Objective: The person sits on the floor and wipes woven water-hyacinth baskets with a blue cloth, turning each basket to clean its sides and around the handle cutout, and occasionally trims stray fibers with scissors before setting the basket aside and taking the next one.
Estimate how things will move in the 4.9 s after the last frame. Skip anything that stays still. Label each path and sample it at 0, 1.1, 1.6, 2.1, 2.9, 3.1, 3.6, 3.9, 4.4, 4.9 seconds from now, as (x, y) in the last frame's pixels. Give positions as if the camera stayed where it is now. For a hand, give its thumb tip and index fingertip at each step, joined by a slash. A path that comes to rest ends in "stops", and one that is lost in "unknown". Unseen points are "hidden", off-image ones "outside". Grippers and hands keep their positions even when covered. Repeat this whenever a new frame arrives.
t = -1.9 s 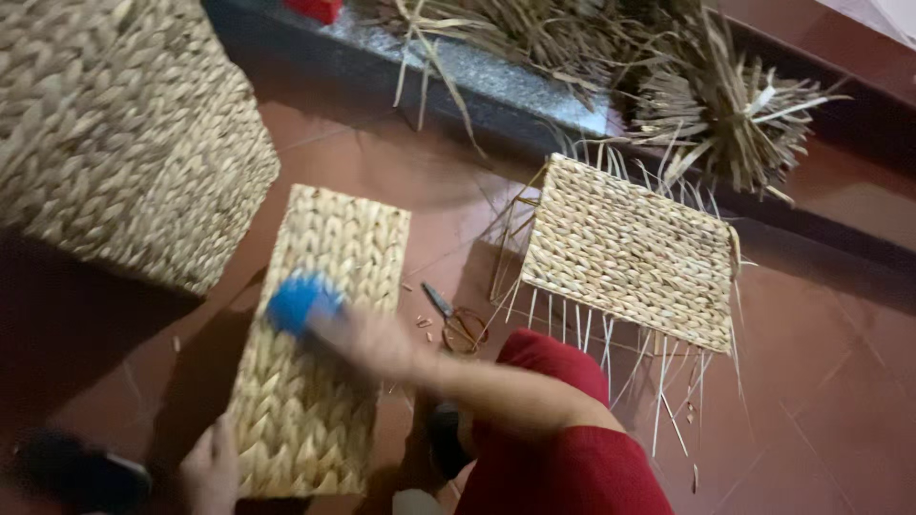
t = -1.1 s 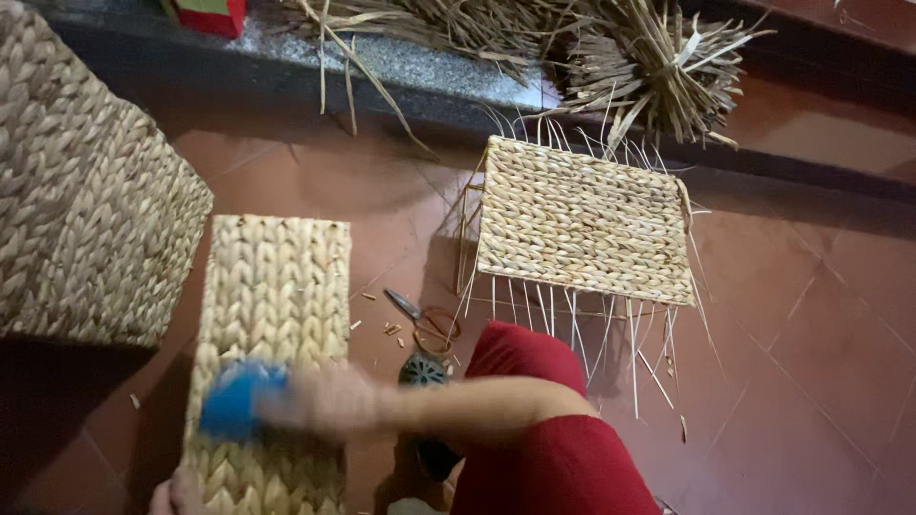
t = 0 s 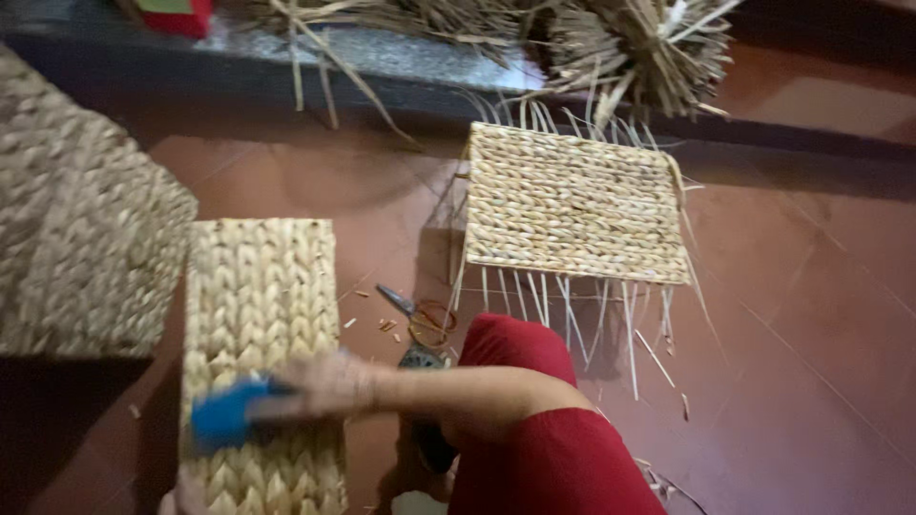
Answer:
woven water-hyacinth basket: (263, 360) (298, 357) (263, 349) (270, 330) (245, 349) (241, 354) (288, 315) (281, 365) (210, 461) (180, 476)
blue cloth: (236, 415) (281, 265) (255, 253) (234, 469) (225, 310) (275, 220) (335, 229) (321, 238) (193, 439) (137, 511)
left hand: (198, 443)/(215, 457) (217, 458)/(223, 455) (162, 465)/(186, 462) (166, 461)/(199, 463) (145, 497)/(152, 477) (159, 503)/(170, 477) (211, 460)/(228, 444) (100, 500)/(163, 465) outside outside
right hand: (296, 398)/(246, 410) (308, 302)/(297, 279) (284, 283)/(288, 258) (298, 443)/(248, 433) (289, 306)/(246, 303) (305, 239)/(288, 212) (323, 234)/(325, 223) (321, 248)/(323, 238) (249, 435)/(209, 412) (221, 471)/(164, 485)

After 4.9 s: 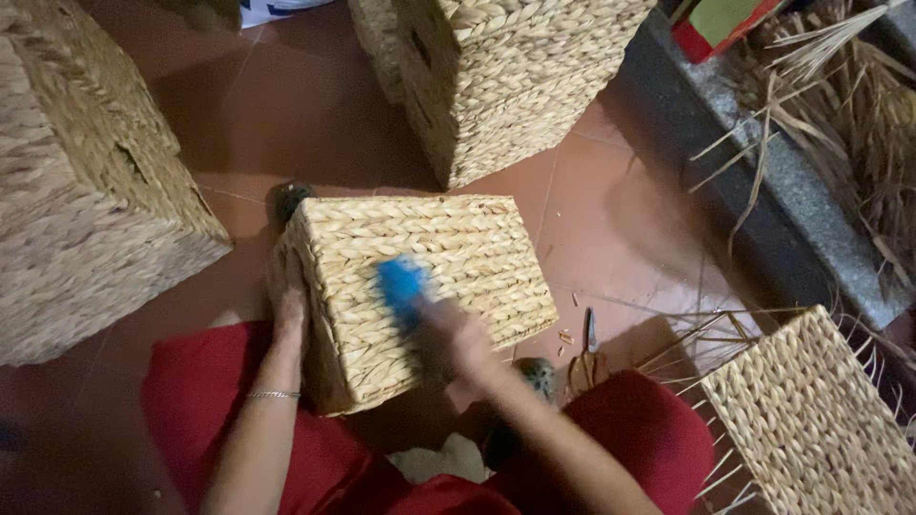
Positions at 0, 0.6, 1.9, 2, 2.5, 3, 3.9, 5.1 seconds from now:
woven water-hyacinth basket: (408, 293) (401, 290) (408, 292) (408, 292) (424, 286) (412, 288) (412, 286) (415, 271)
blue cloth: (404, 293) (535, 267) (442, 267) (488, 249) (335, 257) (508, 244) (427, 300) (515, 232)
left hand: (290, 244)/(293, 230) (310, 259)/(291, 236) (445, 477)/(434, 445) (390, 389)/(366, 355) (356, 333)/(306, 285) (326, 309)/(303, 280) (316, 304)/(310, 270) (328, 290)/(319, 265)
right hand: (445, 327)/(432, 300) (517, 273)/(532, 254) (465, 298)/(463, 263) (494, 278)/(503, 247) (387, 282)/(359, 254) (498, 268)/(510, 245) (456, 336)/(443, 322) (513, 248)/(519, 226)

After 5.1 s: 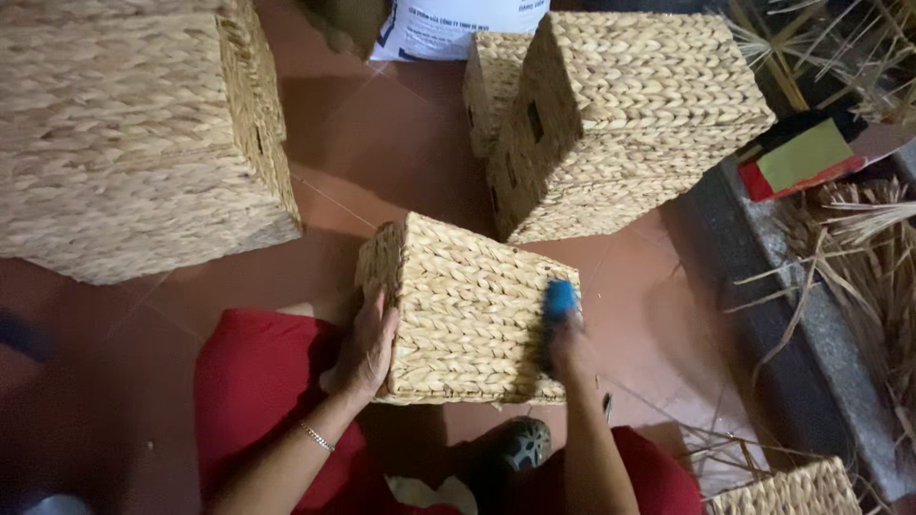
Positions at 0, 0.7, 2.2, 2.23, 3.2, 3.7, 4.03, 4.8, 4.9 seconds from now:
woven water-hyacinth basket: (465, 315) (464, 314) (477, 302) (475, 302) (472, 305) (484, 301) (485, 303) (513, 311) (524, 313)
blue cloth: (560, 308) (489, 311) (424, 313) (419, 313) (430, 331) (571, 342) (576, 344) (603, 354) (616, 354)
left hand: (392, 308)/(385, 283) (391, 308)/(382, 284) (394, 299)/(388, 276) (394, 300)/(389, 276) (376, 270)/(366, 265) (410, 294)/(401, 274) (437, 312)/(414, 274) (479, 307)/(466, 257) (494, 315)/(477, 259)
right hand: (554, 322)/(564, 303) (501, 348)/(508, 314) (436, 349)/(446, 311) (432, 349)/(441, 310) (443, 363)/(452, 324) (570, 339)/(587, 323) (575, 361)/(592, 330) (595, 365)/(604, 343) (607, 363)/(619, 341)

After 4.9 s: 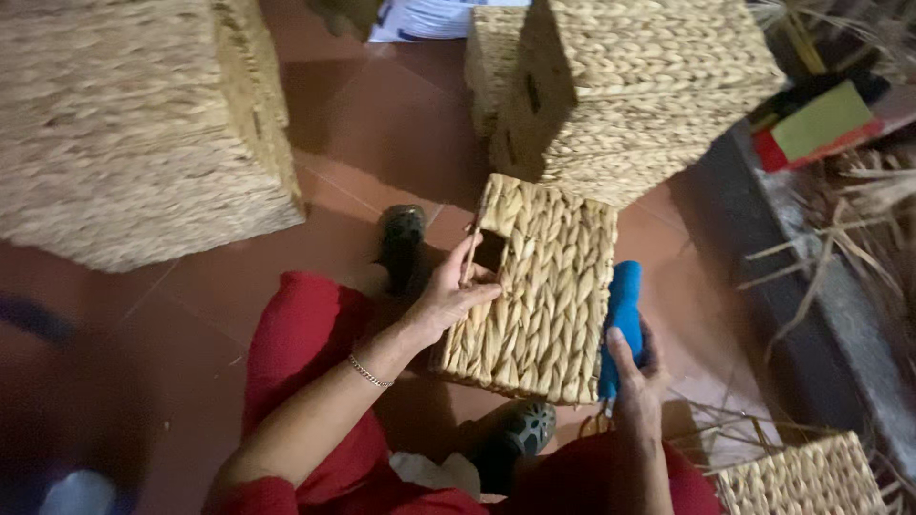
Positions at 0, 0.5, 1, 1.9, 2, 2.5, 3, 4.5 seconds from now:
woven water-hyacinth basket: (530, 289) (534, 298) (537, 300) (533, 302) (536, 316) (495, 327) (495, 326) (536, 299)
blue cloth: (623, 326) (620, 332) (623, 333) (545, 232) (567, 259) stops
orange-handled scissors: (597, 423) (597, 423) (597, 423) (597, 423) (597, 423) (597, 423) (617, 430) (567, 376)
left hand: (497, 289)/(480, 234) (502, 304)/(516, 297) (515, 307)/(510, 309) (510, 310)/(504, 307) (507, 319)/(502, 314) (470, 324)/(469, 316) (465, 333)/(466, 322) (513, 304)/(511, 305)
right hand: (613, 335)/(626, 314) (610, 344)/(623, 322) (611, 345)/(628, 322) (571, 286)/(569, 229) (615, 297)/(642, 254) (609, 457)/(607, 451) (575, 430)/(607, 435) (552, 418)/(572, 362)

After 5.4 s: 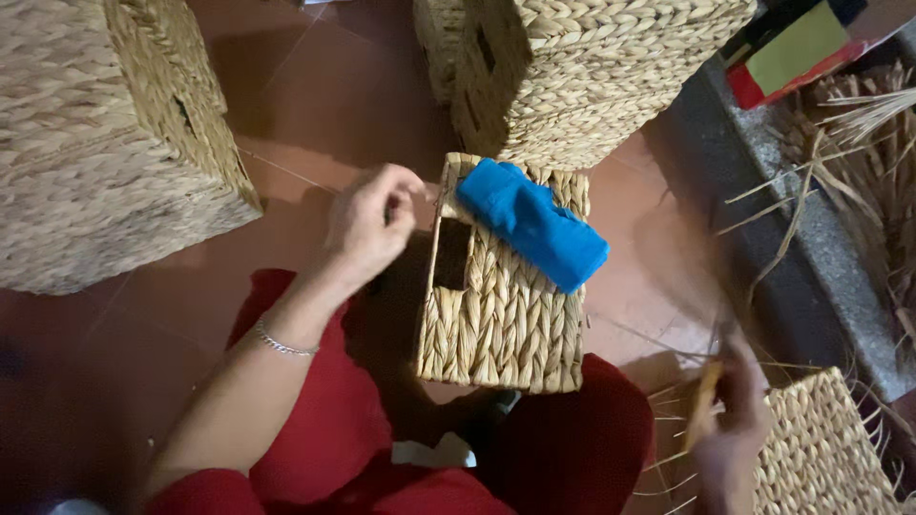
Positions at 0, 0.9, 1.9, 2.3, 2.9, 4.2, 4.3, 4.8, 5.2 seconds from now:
woven water-hyacinth basket: (505, 279) (503, 273) (537, 284) (533, 279) (523, 272) (485, 292) (444, 320) (378, 339) (501, 322)
blue cloth: (531, 223) (531, 223) (495, 304) (493, 283) (506, 261) (619, 260) (588, 285) (492, 290) (637, 266)
orange-handled scissors: (707, 393) hidden (636, 425) stops
left hand: (409, 202)/(416, 186) (429, 318)/(441, 312) (461, 237)/(450, 253) (450, 228)/(452, 239) (435, 219)/(439, 233) (395, 253)/(405, 259) (365, 254)/(381, 243) (419, 240)/(424, 226) (435, 278)/(447, 248)
right hand: (693, 367)/(708, 340) (613, 353)/(617, 348) (531, 344)/(525, 313) (527, 340)/(508, 303) (536, 322)/(526, 271) (619, 262)/(626, 236) (590, 290)/(587, 263) (502, 300)/(502, 266) (623, 277)/(653, 249)

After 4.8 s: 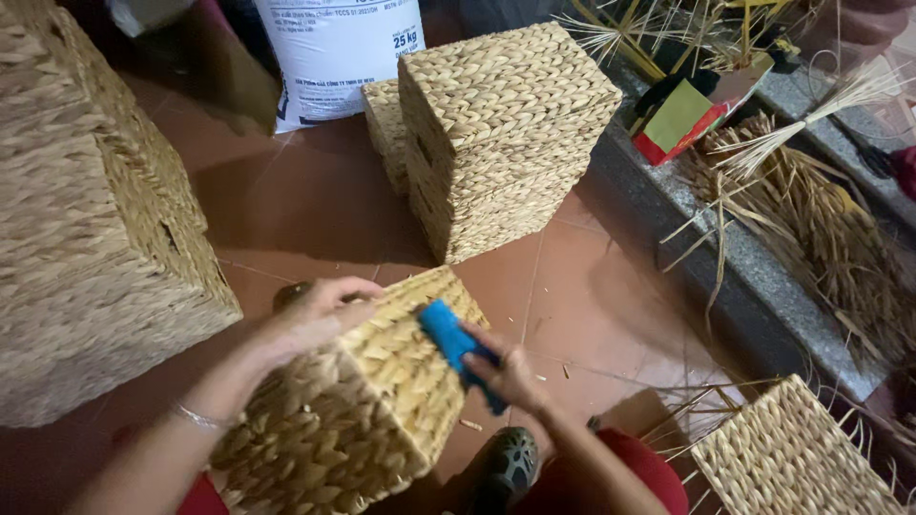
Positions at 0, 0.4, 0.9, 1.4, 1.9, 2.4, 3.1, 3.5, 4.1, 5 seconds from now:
woven water-hyacinth basket: (351, 401) (463, 371) (466, 372) (468, 372) (464, 360) (460, 364) (455, 368) (455, 368) (454, 368) (461, 363)
blue cloth: (458, 348) (581, 306) (483, 330) (533, 300) (376, 436) (480, 330) (570, 304) (503, 325) (560, 305) (575, 287)
left hand: (380, 308)/(386, 297) (401, 342)/(411, 315) (383, 355)/(372, 374) (384, 353)/(377, 371) (377, 352)/(370, 368) (377, 350)/(371, 364) (375, 351)/(367, 366) (369, 349)/(364, 365) (373, 351)/(364, 365) (382, 341)/(372, 356)
right hand: (471, 357)/(466, 326) (575, 319)/(595, 290) (493, 364)/(495, 338) (540, 337)/(531, 304) (425, 452)/(398, 427) (502, 390)/(491, 343) (558, 334)/(578, 302) (507, 387)/(511, 342) (552, 347)/(560, 309) (569, 317)/(576, 284)

